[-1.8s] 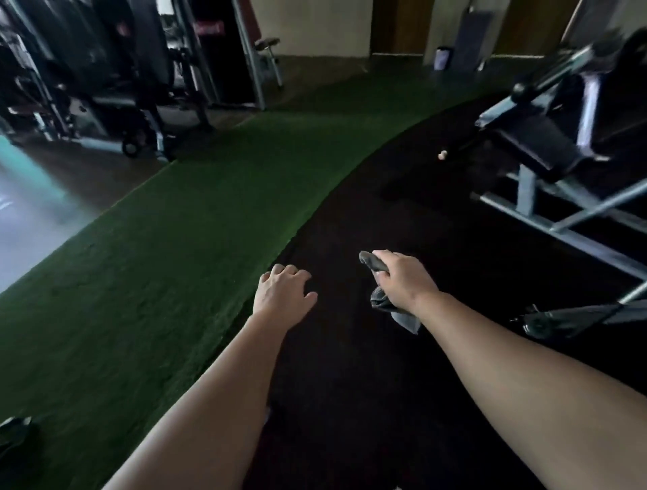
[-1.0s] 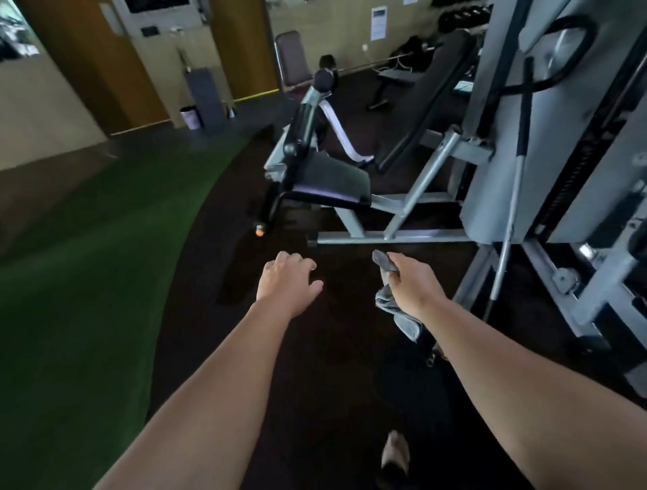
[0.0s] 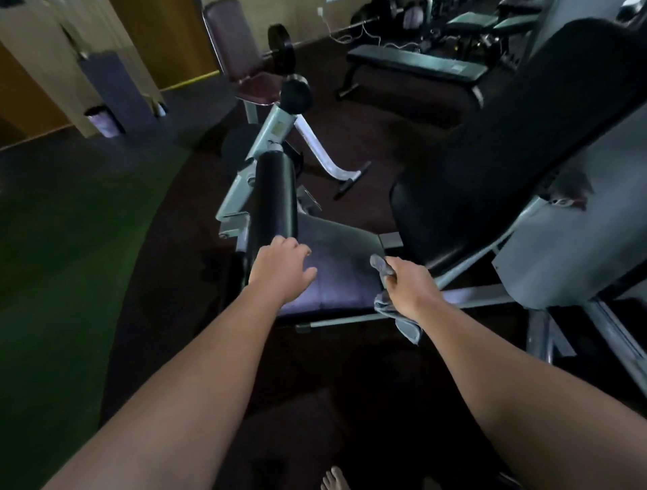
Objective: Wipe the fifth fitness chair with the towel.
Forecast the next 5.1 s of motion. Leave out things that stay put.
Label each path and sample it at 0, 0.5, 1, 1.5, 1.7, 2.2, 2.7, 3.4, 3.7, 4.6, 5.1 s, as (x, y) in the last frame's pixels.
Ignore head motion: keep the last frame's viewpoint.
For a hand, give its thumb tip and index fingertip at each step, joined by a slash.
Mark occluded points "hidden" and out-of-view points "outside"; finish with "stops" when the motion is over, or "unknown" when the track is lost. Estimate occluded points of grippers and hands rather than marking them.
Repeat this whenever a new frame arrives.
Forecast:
grey towel: (390, 300) (348, 255) (319, 256) (314, 252) (315, 236) (308, 237) (301, 226) (320, 250) (340, 233) (344, 250) (353, 250)
left hand: (315, 266)/(306, 250) (302, 207)/(291, 186) (300, 207)/(288, 185) (304, 209)/(294, 191) (301, 220)/(304, 217) (295, 218)/(299, 220) stops
right hand: (393, 272)/(390, 280) (349, 239)/(345, 241) (318, 260)/(323, 245) (314, 251)/(314, 240) (315, 235)/(319, 225) (306, 236)/(308, 226) (300, 226)/(305, 215) (318, 252)/(322, 238) (337, 231)/(344, 223) (342, 251)/(347, 240) (351, 251)/(358, 242)

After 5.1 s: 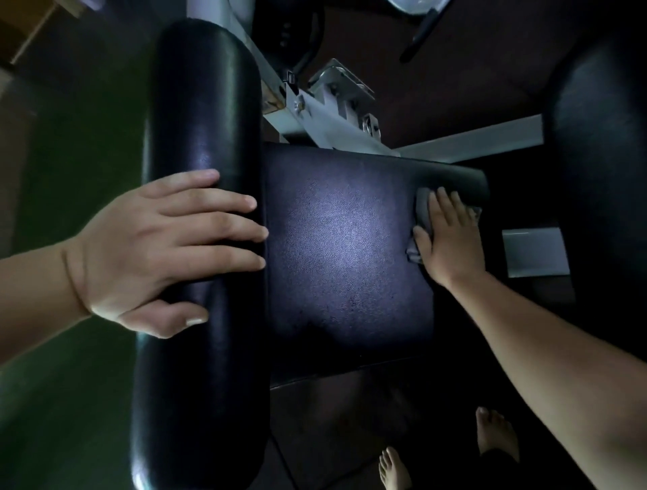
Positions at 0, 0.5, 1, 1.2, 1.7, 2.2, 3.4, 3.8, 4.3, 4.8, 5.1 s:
grey towel: (424, 220) (438, 231) (446, 246) (442, 189) (455, 238) (437, 268) (305, 324) (295, 279) (297, 308) (304, 285) (306, 314)
left hand: (223, 298)/(261, 253) (245, 296)/(278, 260) (240, 284)/(273, 261) (239, 285)/(274, 263) (239, 284)/(275, 264) (238, 283)/(274, 262) (241, 278)/(271, 256) (244, 278)/(270, 253) (220, 307)/(256, 257) stops
right hand: (419, 227)/(436, 198) (431, 241)/(453, 217) (439, 254)/(461, 230) (438, 195)/(462, 174) (448, 244)/(473, 221) (425, 272)/(454, 247) (301, 349)/(299, 305) (286, 289)/(297, 249) (274, 350)/(265, 308) (272, 328)/(269, 285) (272, 356)/(273, 311)

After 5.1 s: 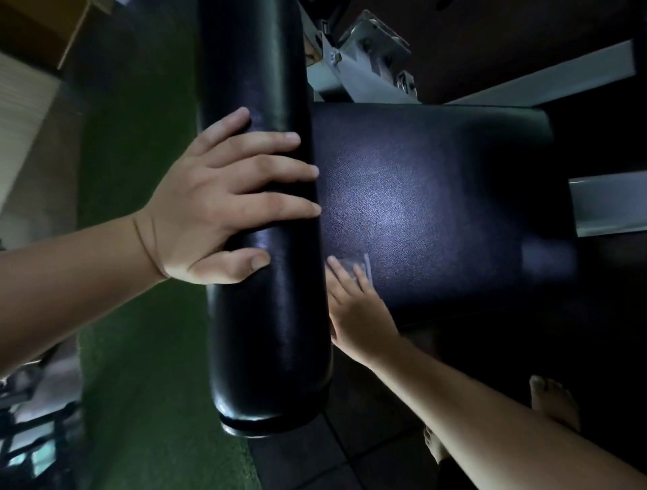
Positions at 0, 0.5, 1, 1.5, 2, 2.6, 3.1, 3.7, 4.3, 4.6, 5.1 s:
grey towel: (353, 273) (345, 268) (394, 149) (343, 171) (394, 191) (458, 138) (489, 130) (504, 170) (362, 269) (382, 243) (394, 165)
left hand: (286, 239)/(313, 198) (285, 238)/(313, 198) (283, 238)/(312, 200) (283, 237)/(314, 199) (285, 239)/(314, 202) (292, 240)/(319, 212) (292, 238)/(322, 216) stops
right hand: (323, 312)/(320, 271) (327, 309)/(319, 270) (380, 155)/(397, 118) (340, 182)/(345, 142) (384, 201)/(388, 163) (447, 140)/(469, 108) (477, 133)/(508, 110) (495, 178)/(527, 154) (363, 286)/(365, 246) (368, 248)/(389, 209) (379, 167)/(402, 130)

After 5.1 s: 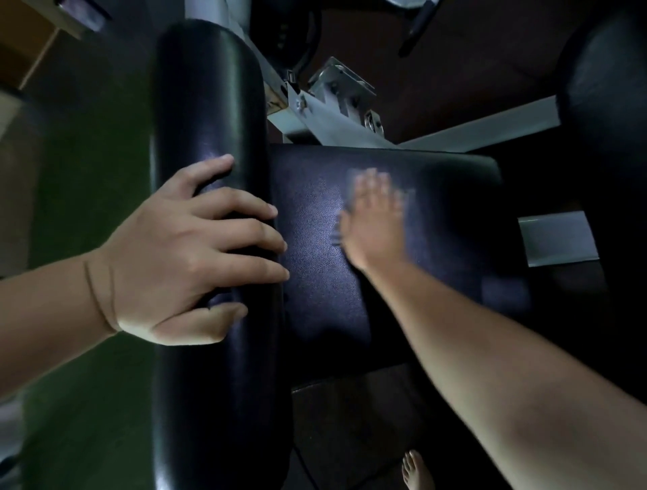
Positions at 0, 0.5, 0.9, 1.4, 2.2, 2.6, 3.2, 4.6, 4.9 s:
grey towel: (359, 207) (309, 199) (310, 314) (420, 280) (402, 243) (217, 208) (145, 189) (123, 212) outside
left hand: (249, 300)/(282, 273) (246, 303)/(281, 274) (246, 305)/(282, 275) (246, 301)/(282, 272) (239, 283)/(270, 255) (164, 239)/(156, 172) (158, 279)/(144, 208) (98, 285)/(94, 230) outside
right hand: (345, 209)/(366, 174) (300, 208)/(315, 171) (312, 344)/(302, 300) (409, 292)/(417, 253) (414, 248)/(411, 215) (222, 214)/(209, 155) (140, 216)/(149, 132) (107, 198)/(94, 157) outside

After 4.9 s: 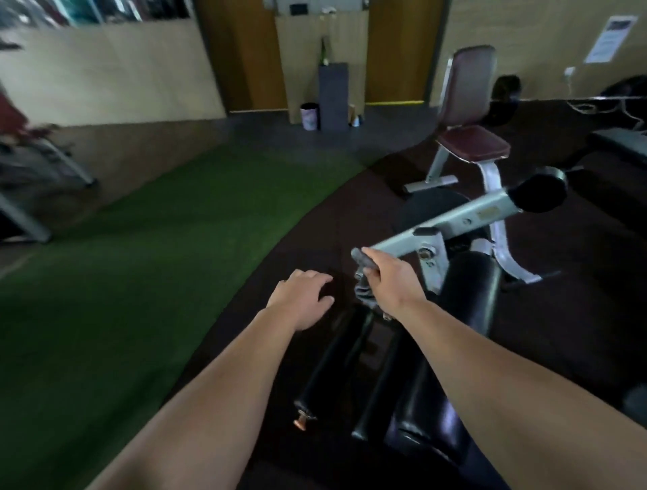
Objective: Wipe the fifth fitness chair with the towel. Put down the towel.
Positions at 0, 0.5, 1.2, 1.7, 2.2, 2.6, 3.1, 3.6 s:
grey towel: (364, 279) (206, 244) (239, 149) (277, 101) (316, 71) (330, 59) (339, 44) (342, 39)
left hand: (332, 296)/(331, 274) (169, 257)/(173, 242) (217, 156)/(218, 151) (257, 106)/(259, 103) (301, 72)/(301, 71) (317, 60)/(317, 59) (334, 46)/(336, 41) (340, 33)/(338, 34)
right hand: (369, 269)/(366, 250) (202, 232)/(204, 219) (236, 138)/(237, 133) (276, 93)/(278, 90) (315, 64)/(317, 61) (329, 53)/(330, 51) (337, 39)/(338, 42) (343, 36)/(341, 37)

